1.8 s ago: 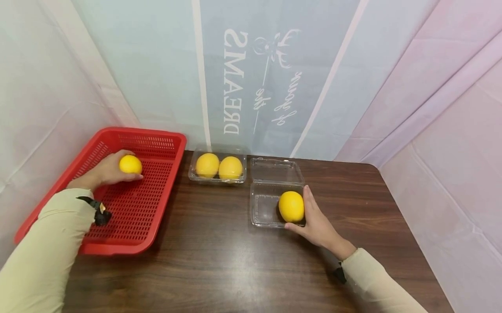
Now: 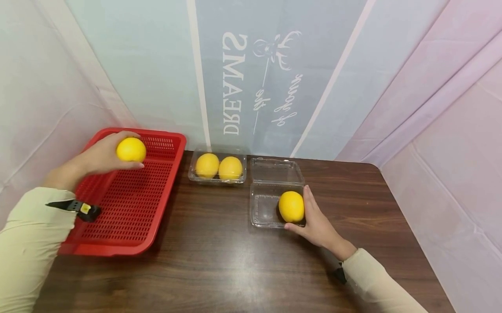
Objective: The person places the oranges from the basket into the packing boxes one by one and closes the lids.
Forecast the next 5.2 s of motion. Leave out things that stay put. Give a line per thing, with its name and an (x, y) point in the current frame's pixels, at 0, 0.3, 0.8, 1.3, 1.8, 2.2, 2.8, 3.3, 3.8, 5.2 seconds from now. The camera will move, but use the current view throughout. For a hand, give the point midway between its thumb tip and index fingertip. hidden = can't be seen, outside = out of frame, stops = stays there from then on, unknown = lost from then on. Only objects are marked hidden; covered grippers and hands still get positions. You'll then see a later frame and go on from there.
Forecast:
orange: (131, 150) (137, 149) (149, 146) (163, 148) (181, 147) (201, 151) (228, 166) (246, 178) (261, 188) (271, 206)
left hand: (141, 151) (147, 149) (160, 148) (176, 149) (192, 150) (212, 154) (240, 169) (258, 181) (273, 192) (284, 211)

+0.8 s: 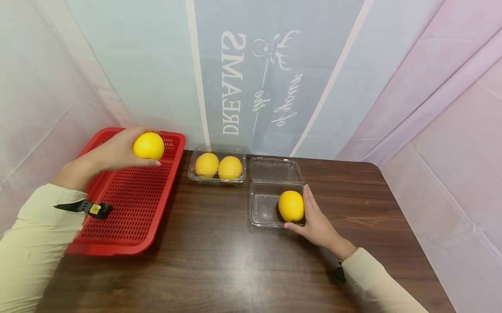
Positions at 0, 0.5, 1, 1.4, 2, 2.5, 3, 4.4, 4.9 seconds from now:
orange: (148, 147) (162, 149) (179, 148) (200, 152) (227, 168) (245, 180) (261, 189) (270, 207) (270, 205)
left hand: (159, 149) (175, 150) (191, 150) (211, 154) (239, 170) (257, 182) (272, 192) (284, 212) (284, 211)

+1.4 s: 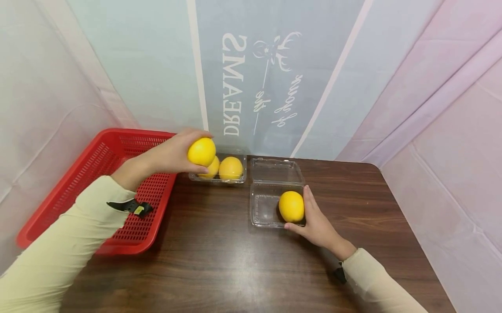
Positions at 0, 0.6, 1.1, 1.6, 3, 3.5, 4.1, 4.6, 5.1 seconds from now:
orange: (202, 152) (228, 171) (246, 183) (262, 191) (272, 208) stops
left hand: (212, 155) (240, 170) (258, 182) (273, 192) (285, 212) (285, 211) (284, 203) (281, 198) (266, 191)

